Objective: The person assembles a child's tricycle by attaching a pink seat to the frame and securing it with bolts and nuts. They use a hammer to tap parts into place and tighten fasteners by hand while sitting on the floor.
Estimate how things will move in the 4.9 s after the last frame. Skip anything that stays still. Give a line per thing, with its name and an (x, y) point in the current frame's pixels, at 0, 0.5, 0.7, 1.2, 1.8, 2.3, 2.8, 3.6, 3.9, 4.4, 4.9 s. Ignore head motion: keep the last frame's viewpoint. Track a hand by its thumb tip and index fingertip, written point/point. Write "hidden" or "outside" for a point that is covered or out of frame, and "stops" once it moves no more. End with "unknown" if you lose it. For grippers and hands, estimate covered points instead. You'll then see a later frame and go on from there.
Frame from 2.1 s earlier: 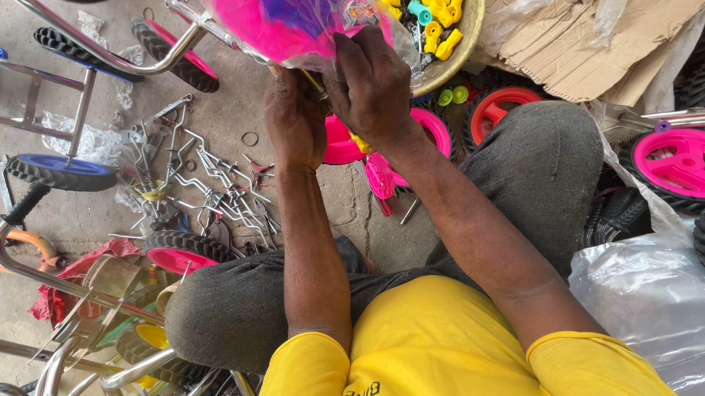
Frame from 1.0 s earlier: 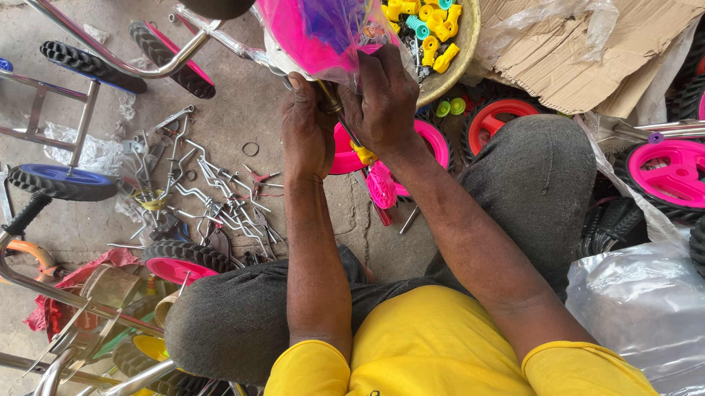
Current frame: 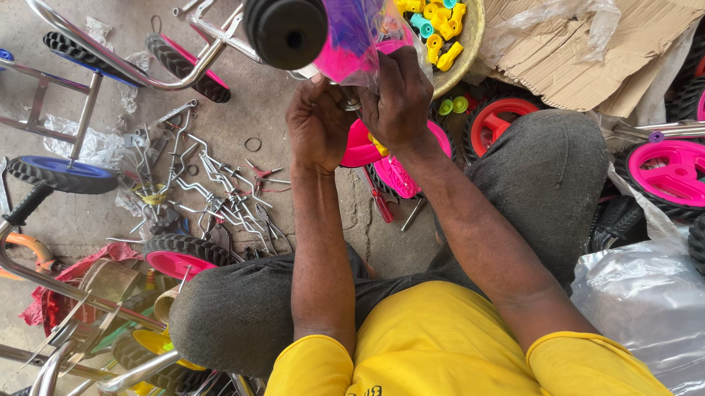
chrome tricycle with pink front panel: (314, 53) (307, 48) (299, 27) (295, 35) (328, 36) (346, 35) (348, 32) (352, 31) (360, 34) (350, 42) (327, 29)
left hand: (316, 79)/(335, 82) (309, 72)/(338, 71) (325, 58)/(352, 69) (333, 68)/(333, 43) (349, 72)/(342, 44) (358, 72)/(356, 49) (357, 69)/(351, 40) (351, 65)/(343, 26) (351, 65)/(343, 27) (345, 77)/(338, 37) (335, 53)/(332, 34)
right hand: (352, 73)/(373, 51) (358, 72)/(369, 46) (353, 67)/(360, 47) (347, 56)/(350, 62) (367, 67)/(365, 68) (373, 66)/(373, 68) (375, 66)/(374, 63) (380, 64)/(380, 70) (391, 72)/(389, 81) (379, 74)/(385, 74) (358, 54)/(361, 63)

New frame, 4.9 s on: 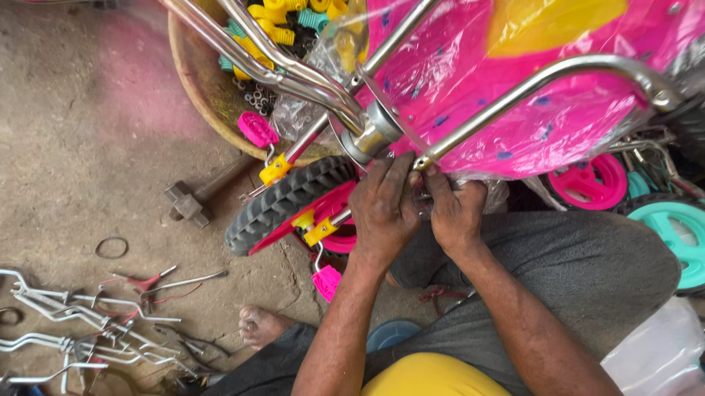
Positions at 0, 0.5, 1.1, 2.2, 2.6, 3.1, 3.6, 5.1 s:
chrome tricycle with pink front panel: (372, 132) (413, 145) (486, 327) (466, 313) (464, 306) (453, 313) (463, 314) (448, 278)
left hand: (412, 173)/(409, 153) (441, 197)/(437, 166) (448, 303)/(459, 282) (456, 297)/(464, 262) (449, 294)/(448, 257) (447, 299)/(451, 257) (456, 302)/(460, 260) (450, 255)/(463, 229)
right hand: (429, 167)/(419, 169) (489, 195)/(500, 185) (553, 301)/(581, 288) (526, 290)/(566, 281) (518, 291)/(570, 279) (511, 296)/(552, 273) (531, 291)/(570, 269) (516, 279)/(531, 267)

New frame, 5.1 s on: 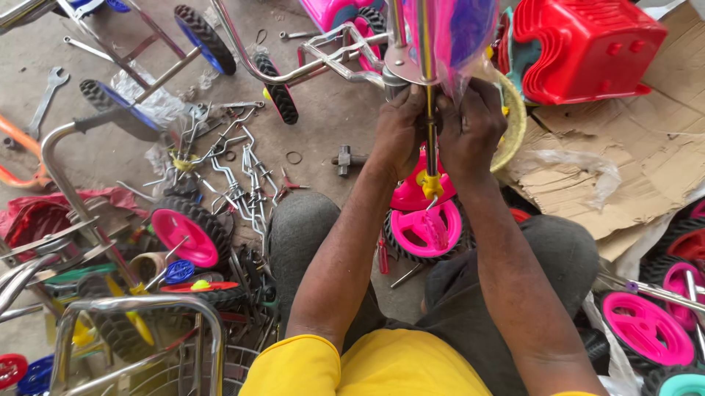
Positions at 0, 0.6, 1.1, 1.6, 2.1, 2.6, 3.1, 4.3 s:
chrome tricycle with pink front panel: (405, 66) (438, 53) (441, 86) (439, 84) (449, 86) (449, 95) (448, 95) (438, 86)
left hand: (418, 85)/(436, 88) (461, 73)/(472, 78) (447, 103)/(453, 98) (446, 96)/(454, 88) (445, 107)/(455, 90) (450, 100)/(451, 84) (452, 99)/(452, 84) (448, 93)/(447, 78)
right hand: (442, 99)/(451, 85) (452, 88)/(468, 80) (461, 123)/(467, 127) (460, 105)/(463, 104) (464, 116)/(465, 117) (474, 124)/(468, 129) (472, 122)/(464, 130) (467, 101)/(466, 109)

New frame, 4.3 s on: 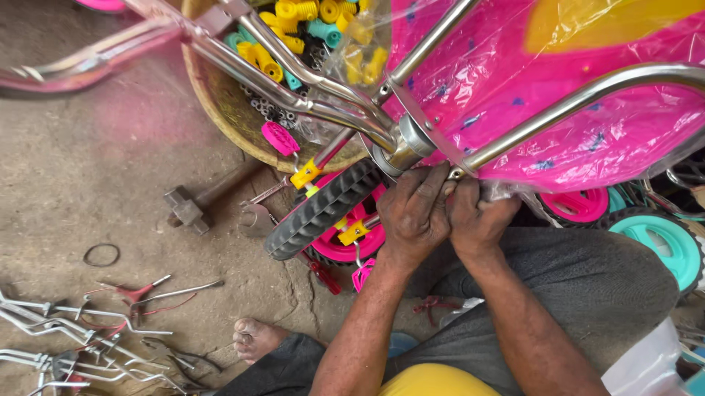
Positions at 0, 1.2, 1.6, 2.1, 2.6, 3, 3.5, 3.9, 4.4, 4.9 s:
chrome tricycle with pink front panel: (403, 145) (461, 129) (492, 158) (475, 184) (571, 240) (604, 147) (469, 134) (432, 152) (432, 156) (421, 164)
left hand: (450, 181)/(445, 162) (447, 168)/(444, 144) (454, 185)/(456, 167) (448, 209)/(451, 193) (579, 228)/(587, 198) (669, 164)/(677, 129) (524, 176)/(529, 152) (456, 195)/(463, 180) (480, 191)/(479, 175) (472, 190)/(469, 177)
right hand: (470, 174)/(465, 176) (485, 198)/(486, 187) (542, 229)/(533, 214) (534, 228)/(541, 199) (614, 261)/(669, 235) outside (537, 150)/(525, 158) (467, 180)/(470, 182) (487, 176)/(481, 188) (473, 178)/(473, 186)

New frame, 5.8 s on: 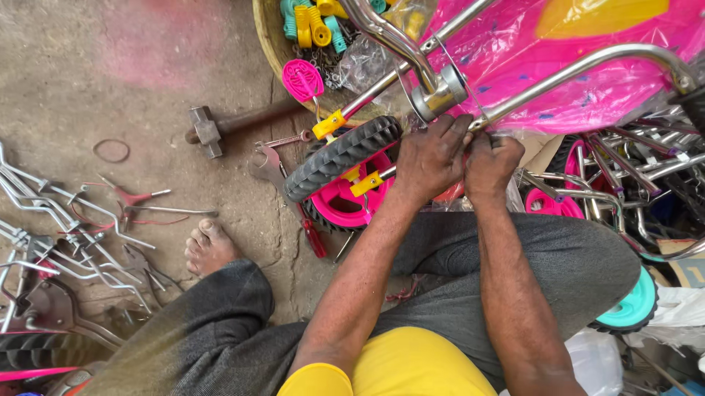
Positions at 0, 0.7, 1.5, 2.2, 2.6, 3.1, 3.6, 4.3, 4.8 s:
left hand: (468, 141)/(470, 120) (470, 139)/(471, 115) (475, 136)/(478, 115) (477, 135)/(476, 113) (475, 135)/(475, 111) (477, 135)/(477, 112) (480, 134)/(476, 114) stops
right hand: (479, 132)/(471, 146) (480, 134)/(472, 142) (484, 133)/(475, 142) (483, 133)/(478, 137) (487, 130)/(476, 148) (490, 127)/(476, 144) (482, 133)/(479, 131) (491, 136)/(486, 135) (498, 131)/(485, 141)

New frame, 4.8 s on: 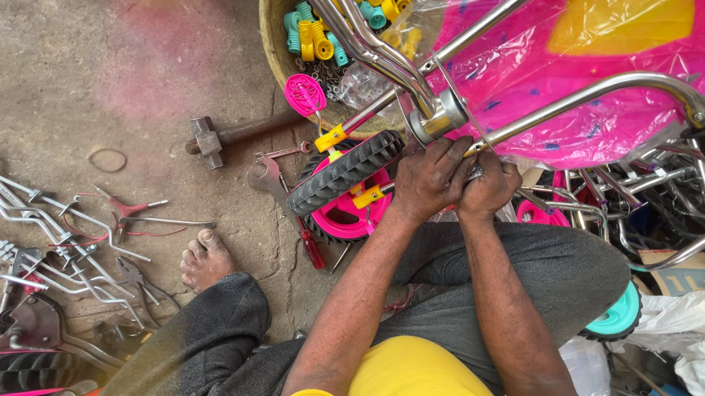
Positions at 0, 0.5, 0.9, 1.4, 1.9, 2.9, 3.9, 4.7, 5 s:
chrome tricycle with pink front panel: (437, 117) (435, 113) (429, 110) (429, 110) (422, 105) (432, 93) (421, 96) (430, 96) (416, 104)
left hand: (472, 162)/(469, 138) (469, 154)/(462, 145) (462, 158)/(465, 133) (483, 144)/(467, 136) (465, 137)/(462, 126) (466, 134)/(460, 117) (471, 124)/(457, 117) (458, 140)/(467, 113) (464, 140)/(467, 121)
right hand: (486, 152)/(474, 162) (484, 149)/(472, 153) (482, 145)/(470, 155) (473, 145)/(465, 154) (477, 136)/(462, 155) (478, 129)/(471, 144) (471, 126)/(459, 134) (472, 134)/(473, 133) (471, 129)/(474, 124)

